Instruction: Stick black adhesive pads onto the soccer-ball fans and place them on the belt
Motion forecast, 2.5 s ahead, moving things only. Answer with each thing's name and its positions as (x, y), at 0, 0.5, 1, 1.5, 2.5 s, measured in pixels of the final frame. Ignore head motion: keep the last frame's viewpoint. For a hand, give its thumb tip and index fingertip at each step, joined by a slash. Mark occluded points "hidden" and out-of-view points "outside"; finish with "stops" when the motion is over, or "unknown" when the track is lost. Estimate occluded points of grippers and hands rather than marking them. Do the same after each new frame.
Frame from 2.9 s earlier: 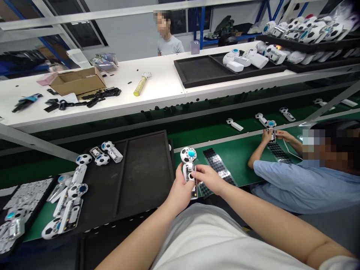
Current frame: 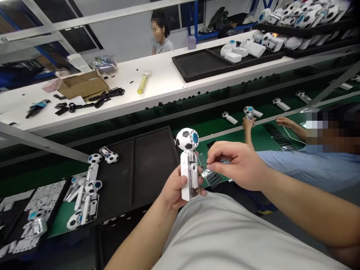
soccer-ball fan: (188, 162) (196, 162) (199, 162) (196, 158) (192, 157)
black adhesive pad: hidden hidden (210, 169) (212, 170) (196, 170)
left hand: (186, 178)/(195, 162) (208, 185)/(197, 165) (209, 198)/(194, 159) (205, 190)/(192, 159) (198, 180)/(190, 156)
right hand: (208, 164)/(209, 166) (213, 166)/(210, 169) (216, 169)/(215, 174) (216, 168)/(216, 173) (202, 169)/(200, 174)

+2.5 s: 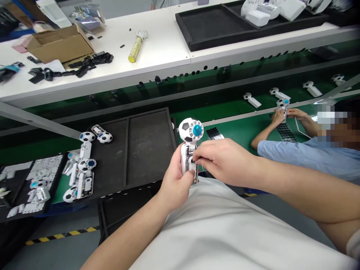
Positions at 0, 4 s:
left hand: (194, 170)/(188, 143) (97, 177)/(84, 182)
right hand: (200, 159)/(197, 165) (205, 157)/(206, 156)

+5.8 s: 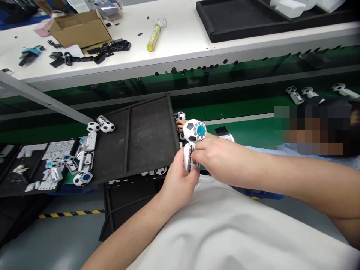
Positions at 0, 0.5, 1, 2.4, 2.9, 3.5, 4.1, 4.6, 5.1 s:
soccer-ball fan: (192, 146) (187, 146) (189, 146) (215, 117) (219, 99) stops
soccer-ball fan: (85, 169) (85, 169) (85, 169) (85, 169) (78, 167) (69, 166) (151, 144) (194, 144) (193, 144)
black adhesive pad: hidden hidden hidden hidden hidden hidden (205, 145) (194, 151) (192, 152)
left hand: (197, 166)/(195, 147) (197, 166)/(196, 151) (198, 166)/(195, 152) (142, 155)/(128, 155) unknown

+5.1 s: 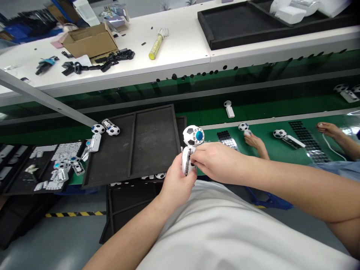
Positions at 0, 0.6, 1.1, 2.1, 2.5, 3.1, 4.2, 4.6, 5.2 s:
soccer-ball fan: (191, 150) (189, 143) (213, 133) (293, 97) stops
soccer-ball fan: (97, 137) (97, 137) (97, 137) (97, 143) (98, 145) (179, 147) (189, 148) (188, 153) (186, 151)
black adhesive pad: hidden hidden hidden hidden (209, 155) (182, 147) hidden hidden (189, 160)
left hand: (195, 170)/(192, 156) (197, 165)/(191, 155) (160, 161)/(152, 155) unknown
right hand: (198, 163)/(197, 167) (191, 159)/(193, 153) (210, 139)/(211, 140) (206, 157)/(204, 157) (210, 155)/(212, 156) (187, 147)/(183, 151) (197, 160)/(194, 166) (196, 163)/(194, 168) (188, 162)/(190, 156)

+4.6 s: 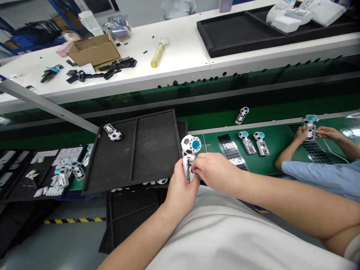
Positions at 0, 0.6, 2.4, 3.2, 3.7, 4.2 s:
soccer-ball fan: (190, 157) (187, 156) (219, 114) stops
soccer-ball fan: (112, 133) (112, 133) hidden (171, 152) (186, 148) (187, 148)
black adhesive pad: hidden hidden hidden (202, 146) (187, 158) hidden
right hand: (198, 169)/(196, 174) (190, 167)/(191, 162) (205, 163)/(205, 160) (200, 150)/(200, 148) (192, 158)/(189, 162) (192, 162)/(191, 166)

